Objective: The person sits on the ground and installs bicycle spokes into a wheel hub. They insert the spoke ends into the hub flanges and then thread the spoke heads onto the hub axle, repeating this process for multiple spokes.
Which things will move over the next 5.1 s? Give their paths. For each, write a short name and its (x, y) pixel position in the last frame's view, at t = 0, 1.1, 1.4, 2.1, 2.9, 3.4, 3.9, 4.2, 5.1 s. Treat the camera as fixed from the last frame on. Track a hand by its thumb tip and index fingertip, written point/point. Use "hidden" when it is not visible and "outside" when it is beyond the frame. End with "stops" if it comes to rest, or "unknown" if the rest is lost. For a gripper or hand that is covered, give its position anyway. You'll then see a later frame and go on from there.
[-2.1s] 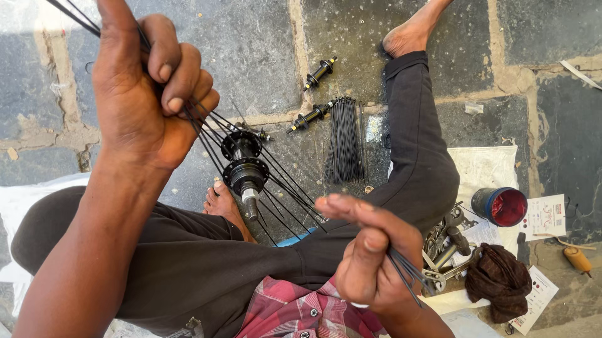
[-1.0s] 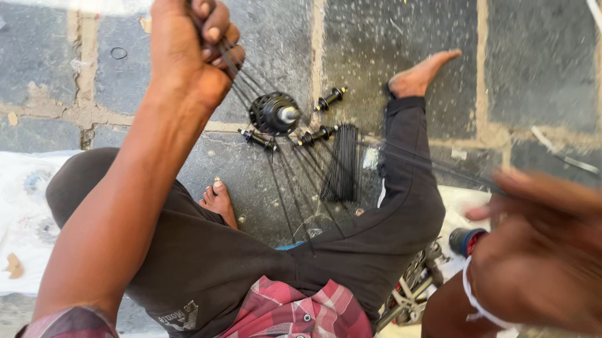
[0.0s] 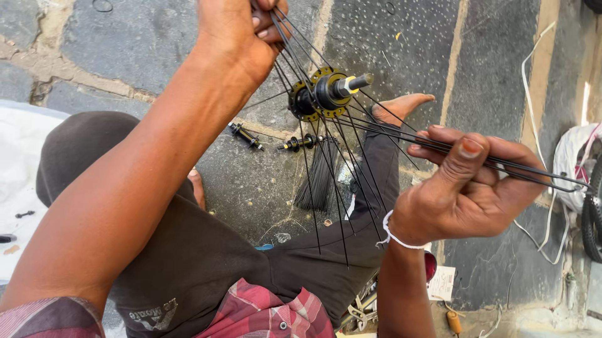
black wheel hub with spokes: (320, 95) (321, 96) (318, 93) (325, 93) (322, 93) (323, 96) (301, 101) (287, 91) (345, 128)
small bunch of black spokes: (451, 150) (456, 151) (462, 155) (477, 169) (469, 202) (436, 190) hidden hidden hidden
left hand: outside outside outside outside outside outside/(244, 2) (232, 1)/(237, 37) (230, 17)/(240, 59) (200, 62)/(262, 100)
right hand: (479, 135)/(488, 139) (472, 130)/(487, 133) (478, 136)/(483, 128) (517, 153)/(525, 168) (527, 219)/(527, 200) (439, 175)/(454, 165) (409, 128)/(412, 125) (337, 174)/(344, 173) (508, 232)/(520, 237)

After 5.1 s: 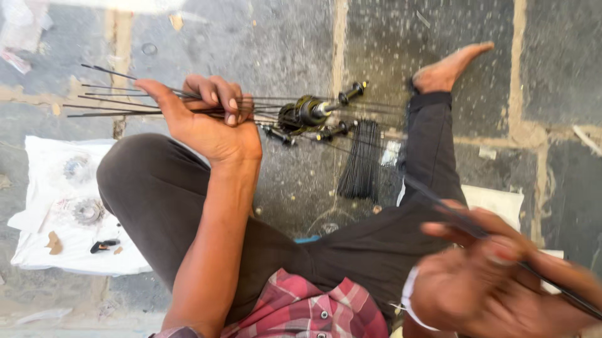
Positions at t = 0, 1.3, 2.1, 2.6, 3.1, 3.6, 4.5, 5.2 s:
black wheel hub with spokes: (303, 114) (304, 120) (304, 123) (301, 125) (296, 129) (290, 134) (238, 136) (254, 128)
small bunch of black spokes: (475, 230) (377, 150) (370, 171) (325, 171) (364, 133) hidden hidden hidden
left hand: (132, 86)/(204, 105) (159, 88)/(221, 105) (155, 88)/(217, 107) (155, 87)/(215, 107) (160, 90)/(218, 108) (162, 90)/(220, 112) (158, 75)/(162, 101) (164, 65)/(183, 104)
right hand: (491, 206)/(518, 211) (356, 143)/(360, 135) (351, 157)/(357, 145) (315, 172)/(316, 166) (339, 120)/(351, 113) (297, 127)/(317, 104) (369, 150)/(378, 150) (364, 149)/(371, 151)

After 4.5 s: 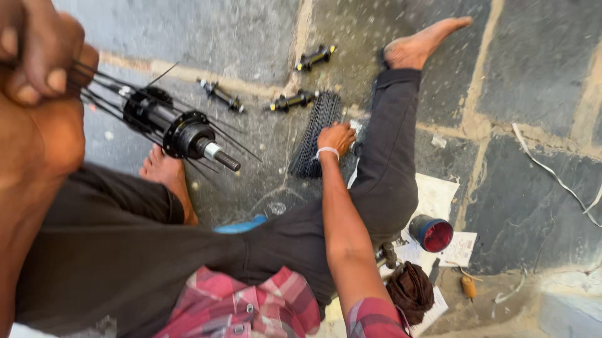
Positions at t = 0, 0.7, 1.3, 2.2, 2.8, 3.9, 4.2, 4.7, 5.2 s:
black wheel hub with spokes: (169, 123) (192, 121) (199, 126) (236, 174) (240, 160) (240, 159) (236, 149) (235, 124) (231, 129)
small bunch of black spokes: hidden hidden (343, 145) (360, 268) (395, 274) (385, 284) (415, 261) (469, 222) (460, 207)
left hand: outside/(15, 59) outside/(58, 71) outside/(80, 44) outside/(128, 72) outside/(118, 53) outside/(107, 55) outside/(90, 33) outside/(63, 7) outside/(63, 12)
right hand: (336, 124)/(346, 125) (332, 122)/(338, 125) (371, 122)/(368, 128) (365, 291)/(362, 258) (426, 311)/(412, 268) (363, 261)/(372, 246) (337, 197)/(319, 172) (524, 235)/(524, 224) (467, 191)/(476, 175)

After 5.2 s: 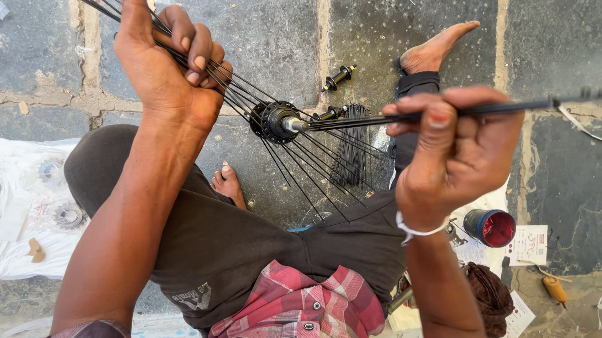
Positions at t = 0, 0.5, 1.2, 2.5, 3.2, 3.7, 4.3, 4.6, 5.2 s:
black wheel hub with spokes: (275, 122) (283, 94) (286, 92) (276, 89) (276, 86) (274, 93) (268, 103) (267, 100) (263, 102)
small bunch of black spokes: (437, 115) (453, 112) (376, 75) (413, 101) (398, 109) hidden hidden hidden hidden
left hand: outside/(176, 54) outside/(157, 43) outside/(162, 48) (137, 5)/(170, 43) (122, 9)/(165, 43) outside/(170, 40) (172, 34)/(176, 70) (161, 32)/(177, 72) (145, 29)/(177, 78)
right hand: (436, 97)/(445, 92) (479, 90)/(497, 79) (370, 83)/(390, 75) (460, 95)/(469, 89) (421, 90)/(445, 94) (350, 116)/(362, 89) (368, 130)/(372, 129) (369, 134)/(374, 130) (367, 136)/(370, 131)

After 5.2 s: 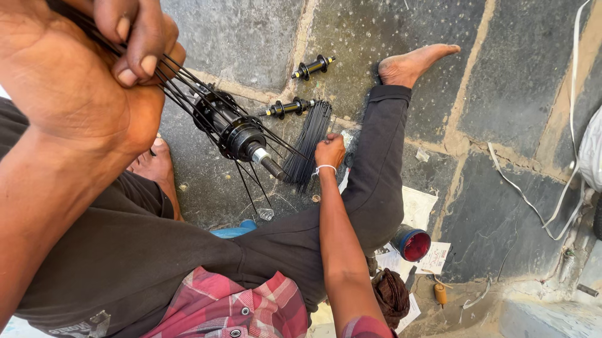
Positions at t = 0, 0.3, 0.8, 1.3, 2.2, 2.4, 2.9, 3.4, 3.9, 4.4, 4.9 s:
black wheel hub with spokes: (230, 127) (219, 129) (209, 130) (200, 144) (183, 173) (187, 173) (188, 178) (177, 233) (185, 259) (242, 173) (266, 193)
small bunch of black spokes: hidden hidden hidden hidden (360, 263) (346, 273) (305, 307) hidden hidden hidden hidden
left hand: outside/(96, 64) outside/(90, 57) outside/(87, 49) outside/(87, 24) outside/(97, 58) outside/(97, 58) outside/(93, 60) outside/(121, 115) (356, 117)/(257, 154) (305, 142)/(270, 115) (294, 140)/(245, 117)
right hand: (326, 142)/(330, 137) (323, 142)/(328, 137) (332, 136)/(333, 138) (386, 140)/(387, 140) (418, 318)/(409, 286) (395, 333)/(393, 301) outside/(347, 320) (351, 199)/(356, 175) (334, 126)/(317, 120) (371, 112)/(368, 61) (298, 104)/(282, 92)

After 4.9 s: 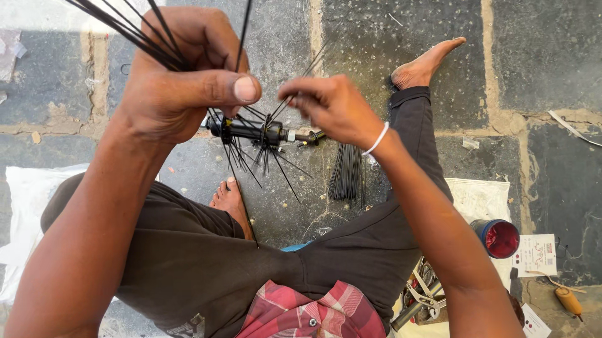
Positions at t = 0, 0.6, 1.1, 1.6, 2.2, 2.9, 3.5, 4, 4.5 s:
black wheel hub with spokes: (246, 131) (246, 128) (232, 108) (191, 106) (222, 113) (216, 99) (220, 129) (252, 133) (268, 127)
left hand: (247, 88)/(222, 87) (270, 70)/(239, 53) (226, 18)/(214, 42) (237, 43)/(248, 40) (265, 20)/(278, 19) (255, 3)/(266, 21) (292, 77)/(275, 63) outside/(239, 24) outside/(234, 16)
right hand: (291, 105)/(277, 100) (358, 73)/(356, 68) (270, 139)/(276, 135) (295, 136)/(291, 109) (224, 138)/(237, 131) (252, 164)/(262, 166) (342, 34)/(343, 43) (278, 144)/(262, 168) (290, 134)/(297, 135)

